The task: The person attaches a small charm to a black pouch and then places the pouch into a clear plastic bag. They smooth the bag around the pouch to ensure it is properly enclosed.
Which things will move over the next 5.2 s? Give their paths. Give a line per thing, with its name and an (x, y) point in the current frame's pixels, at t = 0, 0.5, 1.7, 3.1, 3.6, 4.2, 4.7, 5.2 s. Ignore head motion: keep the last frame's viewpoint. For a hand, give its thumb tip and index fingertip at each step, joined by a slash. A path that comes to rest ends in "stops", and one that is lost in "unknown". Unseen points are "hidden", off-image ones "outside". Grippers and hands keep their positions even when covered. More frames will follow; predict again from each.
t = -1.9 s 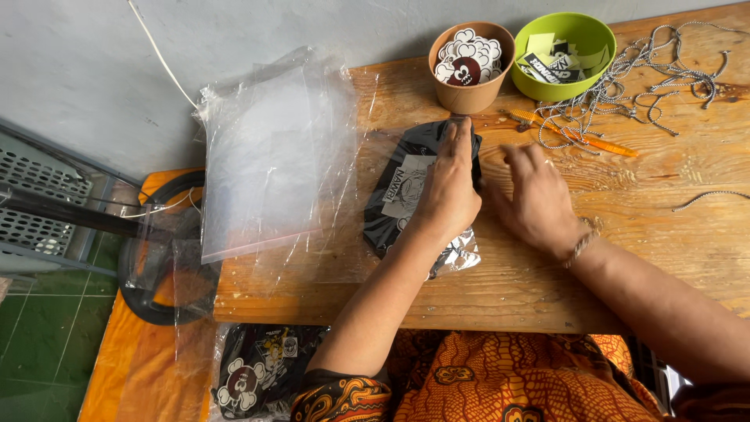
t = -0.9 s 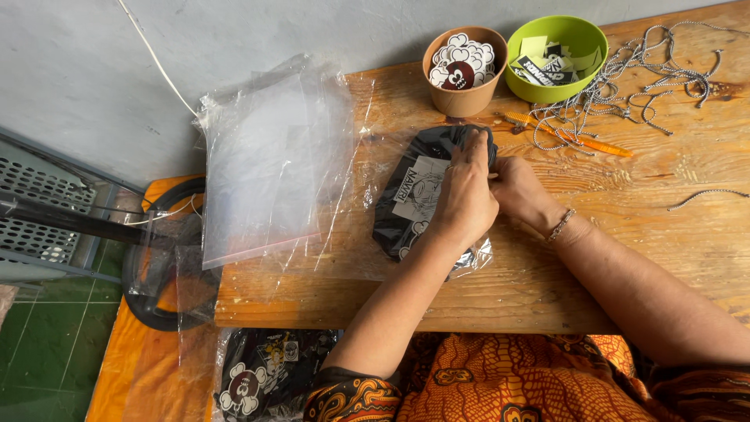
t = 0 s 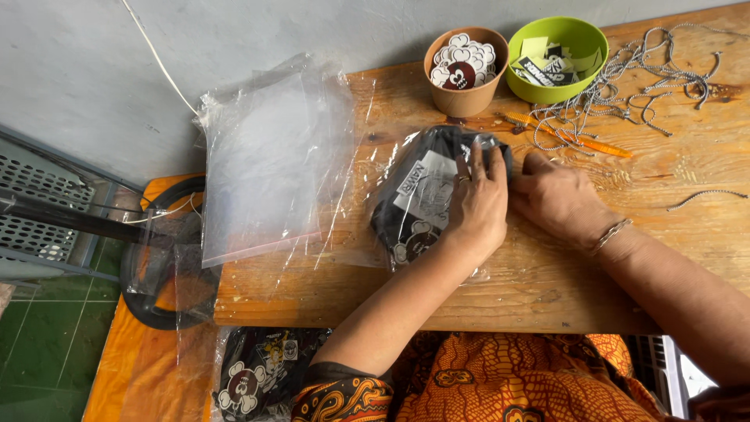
black pouch with white label and skull tag: (438, 197) (449, 191) (427, 191) (432, 200) (437, 199) (477, 195) (473, 204) (458, 208)
clear plastic bag: (412, 204) (423, 198) (442, 200) (446, 208) (446, 207) (482, 203) stops
left hand: (489, 211)/(491, 148) (518, 212)/(494, 122) (493, 168)/(464, 134) (523, 174)/(499, 150) (494, 166)/(479, 135) (514, 184)/(496, 145) (515, 182)/(496, 141) (504, 173)/(488, 137)
right hand: (509, 203)/(522, 196) (515, 172)/(508, 184) (476, 200)/(471, 200) (506, 234)/(493, 229) (500, 208)/(482, 191) (553, 190)/(540, 169) (517, 198)/(505, 180) (520, 216)/(504, 209)

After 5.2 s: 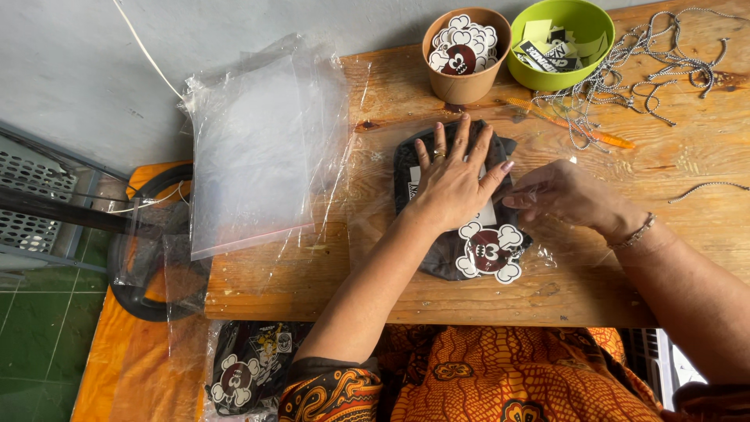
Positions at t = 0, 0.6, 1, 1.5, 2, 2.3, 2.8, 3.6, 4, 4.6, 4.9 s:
black pouch with white label and skull tag: (457, 199) (445, 200) (448, 199) (440, 195) (450, 194) (448, 193) (441, 193) (422, 196) (417, 196) (415, 194) (410, 190)
clear plastic bag: (480, 197) (479, 198) (484, 205) (484, 202) (497, 197) (498, 198) (498, 198) (496, 198) (494, 198) (492, 192) (488, 189)
left hand: (506, 164)/(489, 126) (518, 175)/(498, 133) (536, 189)/(507, 145) (531, 190)/(505, 141) (508, 183)/(478, 138) (506, 190)/(479, 145) (515, 194)/(494, 155) (523, 149)/(492, 130) (526, 150)/(497, 122) (502, 196)/(474, 157) (509, 192)/(474, 149)
right hand: (520, 208)/(503, 201) (507, 226)/(511, 211) (502, 254)/(514, 232) (506, 226)/(497, 184) (514, 202)/(511, 189) (507, 204)/(513, 195) (508, 208)/(508, 167) (487, 219)/(487, 190) (492, 217)/(488, 181) (476, 223)/(484, 187) (480, 218)/(477, 185)

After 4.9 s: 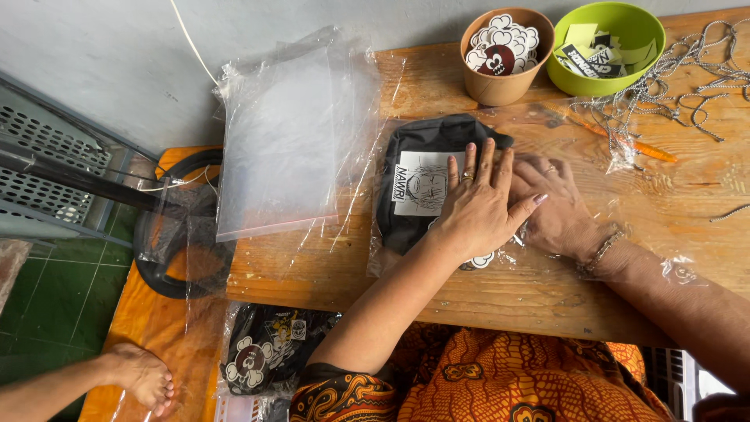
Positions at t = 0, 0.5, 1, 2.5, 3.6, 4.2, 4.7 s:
black pouch with white label and skull tag: (437, 189) (423, 201) (422, 201) (425, 203) (487, 205) (505, 223) (512, 227)
clear plastic bag: (518, 193) (510, 199) (506, 202) (497, 199) (498, 156) (506, 179) (515, 185)
left hand: (542, 197)/(507, 152) (561, 188)/(530, 149) (527, 203)/(510, 169) (492, 141)/(477, 118) (432, 109)/(431, 111) (443, 152)/(442, 141) (459, 160)/(454, 157)
right hand: (506, 222)/(506, 189) (488, 231)/(485, 188) (511, 237)/(494, 194) (515, 195)/(523, 146) (618, 169)/(582, 156) (588, 128)/(580, 144) (579, 136)/(580, 146)

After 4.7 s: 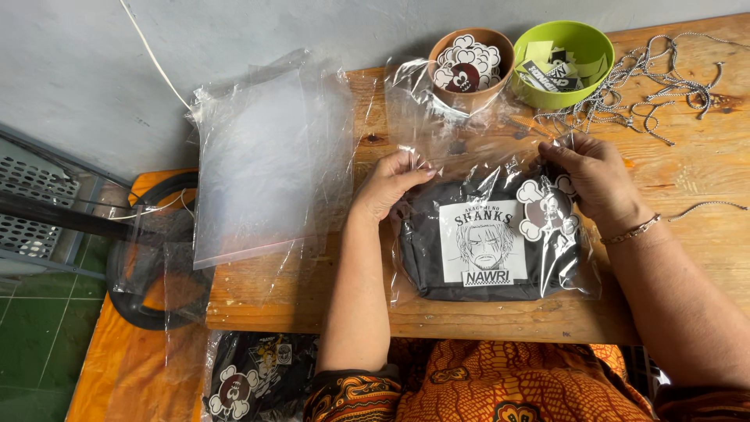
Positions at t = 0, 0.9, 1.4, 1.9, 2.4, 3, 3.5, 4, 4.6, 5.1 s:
black pouch with white label and skull tag: (487, 237) (491, 238) (495, 236) (492, 237) (494, 236) (488, 241) (477, 240) (474, 205) (525, 184) (507, 171)
clear plastic bag: (487, 196) (491, 192) (495, 187) (491, 188) (494, 188) (488, 204) (485, 228) (484, 200) (525, 180) (505, 171)
left hand: (432, 175)/(427, 172) (411, 152)/(414, 150) (400, 157)/(405, 155) (420, 173)/(418, 165) (423, 160)/(422, 156) (432, 184)/(423, 177) (421, 181)/(414, 178) (391, 152)/(390, 150) (380, 137)/(380, 161) (413, 169)/(417, 174)
right hand: (543, 147)/(545, 156) (567, 135)/(563, 144) (587, 129)/(567, 137) (582, 127)/(556, 137) (570, 137)/(567, 139) (612, 142)/(584, 120) (584, 164)/(576, 156) (609, 150)/(571, 147) (601, 173)/(595, 162) (568, 160)/(561, 142)

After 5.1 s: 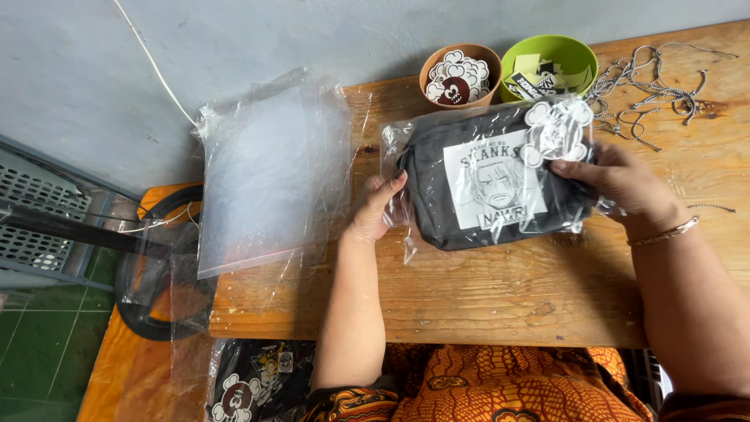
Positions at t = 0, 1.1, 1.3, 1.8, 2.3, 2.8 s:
black pouch with white label and skull tag: (497, 178) (481, 192) (481, 191) (478, 196) stops
clear plastic bag: (495, 178) (484, 193) (483, 192) (478, 196) stops
left hand: (405, 178)/(410, 182) (403, 218)/(413, 207) (393, 226)/(398, 221) (455, 171)/(451, 149) (472, 180)/(458, 148) (472, 186)/(458, 155)
right hand: (555, 166)/(549, 149) (441, 245)/(441, 195) (442, 244)/(444, 187) (507, 160)/(507, 139) (493, 182)/(500, 142) (490, 184)/(499, 143)

